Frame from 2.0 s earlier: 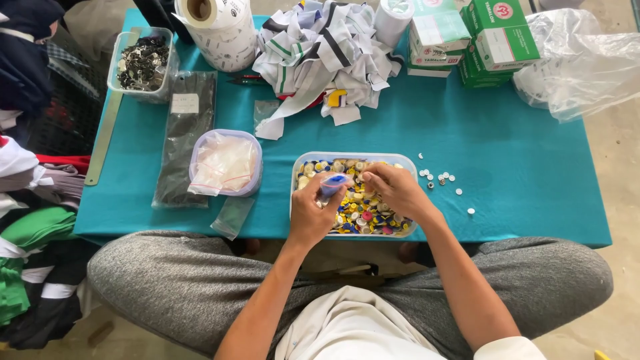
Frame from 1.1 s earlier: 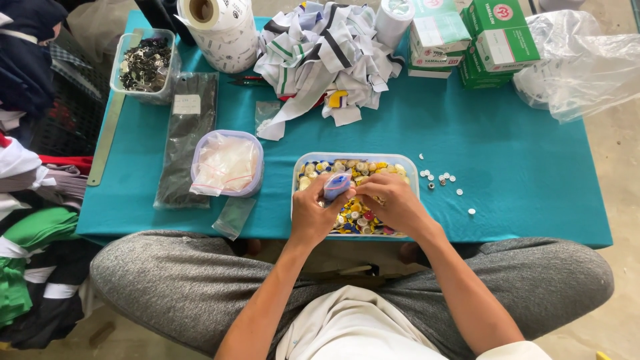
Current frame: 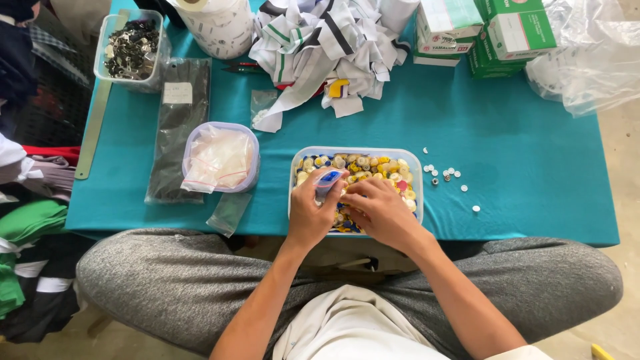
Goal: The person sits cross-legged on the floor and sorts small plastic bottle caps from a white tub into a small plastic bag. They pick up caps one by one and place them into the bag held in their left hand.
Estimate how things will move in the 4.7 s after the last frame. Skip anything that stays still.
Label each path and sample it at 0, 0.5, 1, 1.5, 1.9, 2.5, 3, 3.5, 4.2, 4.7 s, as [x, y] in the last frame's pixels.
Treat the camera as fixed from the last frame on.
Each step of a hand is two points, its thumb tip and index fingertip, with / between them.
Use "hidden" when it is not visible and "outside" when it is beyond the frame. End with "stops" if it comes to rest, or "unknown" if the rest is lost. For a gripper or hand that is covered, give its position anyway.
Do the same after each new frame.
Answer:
small clear zip bag of blue caps: [328, 180] [327, 207] [331, 207] [336, 205] [342, 216] [348, 222] [350, 218] [353, 220] [351, 217] [343, 204]
left hand: [344, 179]/[346, 174] [340, 207]/[339, 197] [347, 206]/[339, 200] [351, 207]/[347, 203] [366, 218]/[351, 218] [365, 225]/[360, 221] [361, 227]/[365, 211] [361, 228]/[363, 216] [365, 225]/[356, 221] [354, 209]/[357, 200]
right hand: [347, 209]/[339, 203] [346, 229]/[344, 230] [375, 196]/[368, 188] [372, 199]/[363, 193] [372, 204]/[369, 188] [363, 217]/[354, 213] [370, 218]/[356, 214] [371, 219]/[358, 213] [377, 207]/[365, 204] [356, 224]/[357, 218]

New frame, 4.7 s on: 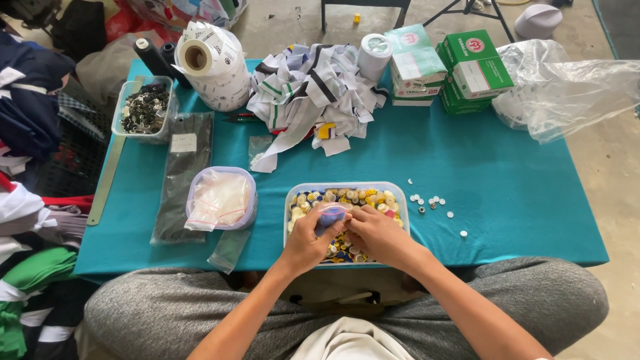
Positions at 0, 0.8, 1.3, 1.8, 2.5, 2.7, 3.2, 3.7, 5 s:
small clear zip bag of blue caps: [331, 216] [328, 216] [328, 218] [331, 224] [335, 230] [336, 230] [339, 233] [339, 229] [332, 223]
left hand: [341, 219]/[344, 211] [346, 218]/[336, 212] [350, 218]/[336, 216] [355, 231]/[343, 222] [357, 235]/[347, 227] [355, 234]/[346, 226] [357, 240]/[348, 234] [354, 232]/[347, 234] [351, 229]/[342, 220]
right hand: [347, 236]/[348, 230] [370, 208]/[357, 194] [369, 194]/[355, 197] [361, 219]/[347, 199] [361, 219]/[347, 212] [363, 218]/[350, 213] [356, 227]/[346, 222] [366, 212]/[353, 209] [368, 205]/[354, 194]

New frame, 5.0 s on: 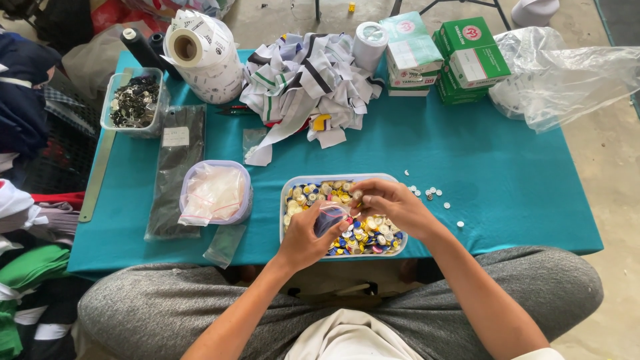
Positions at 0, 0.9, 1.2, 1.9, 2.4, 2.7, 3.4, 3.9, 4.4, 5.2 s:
left hand: [349, 224]/[340, 215] [345, 220]/[335, 205] [341, 217]/[334, 204] [341, 217]/[334, 206] [342, 217]/[334, 205] [347, 221]/[335, 204] [350, 229]/[343, 212] [346, 223]/[341, 208] [347, 226]/[335, 209] [342, 221]/[334, 201]
right hand: [366, 200]/[352, 188] [365, 204]/[350, 194] [352, 215]/[343, 211] [345, 218]/[342, 219] [345, 232]/[341, 231] [351, 218]/[346, 218] [356, 202]/[347, 198] [344, 221]/[334, 202] [355, 212]/[346, 209] [364, 200]/[353, 180]

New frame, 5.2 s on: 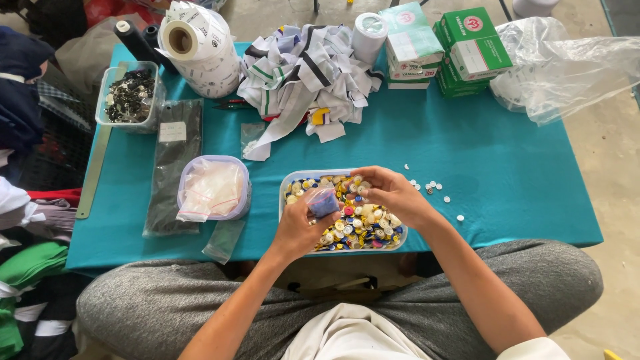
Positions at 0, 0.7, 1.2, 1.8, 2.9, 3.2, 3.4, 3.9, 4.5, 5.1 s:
small clear zip bag of blue caps: [323, 202] [329, 211] [328, 211] [338, 223] [334, 223] [333, 217] stops
left hand: [342, 214]/[334, 195] [342, 217]/[341, 211] [347, 216]/[340, 201] [354, 230]/[345, 221] [351, 232]/[346, 219] [350, 225]/[346, 218] [352, 224]/[346, 217] [348, 230]/[345, 213] [351, 232]/[347, 217] [345, 227]/[346, 221]
right hand: [364, 194]/[353, 173] [358, 209]/[345, 195] [353, 208]/[344, 193] [352, 213]/[347, 202] [350, 226]/[340, 220] [350, 221]/[338, 212] [353, 217]/[339, 209] [354, 218]/[341, 210] [353, 219]/[338, 213] [355, 214]/[342, 209]

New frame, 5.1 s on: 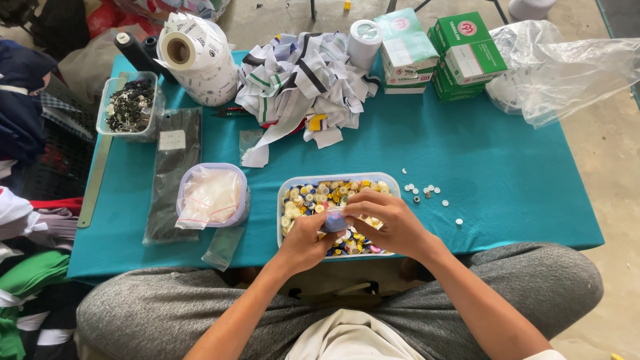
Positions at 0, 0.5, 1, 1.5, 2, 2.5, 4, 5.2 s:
right hand: [351, 218]/[337, 213] [350, 220]/[335, 212] [346, 227]/[330, 217] [347, 227]/[330, 217] [346, 228]/[326, 215] [349, 209]/[336, 194] [361, 188]/[348, 178] [340, 226]/[322, 197]

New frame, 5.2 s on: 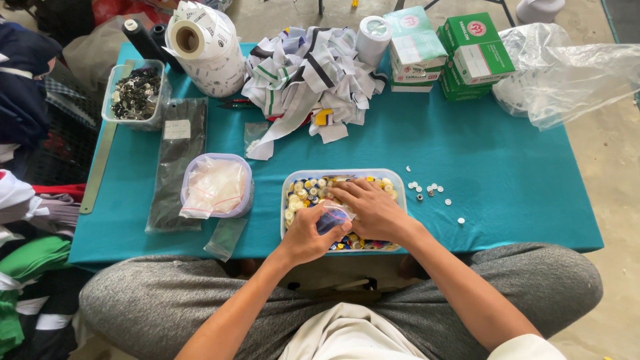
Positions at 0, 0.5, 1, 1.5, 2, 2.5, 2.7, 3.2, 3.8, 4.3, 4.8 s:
right hand: [344, 222]/[327, 193] [348, 225]/[338, 214] [356, 186]/[346, 184] [353, 193]/[345, 186] [354, 201]/[347, 191] [360, 191]/[351, 182] [352, 202]/[347, 189] [352, 205]/[347, 196] stops

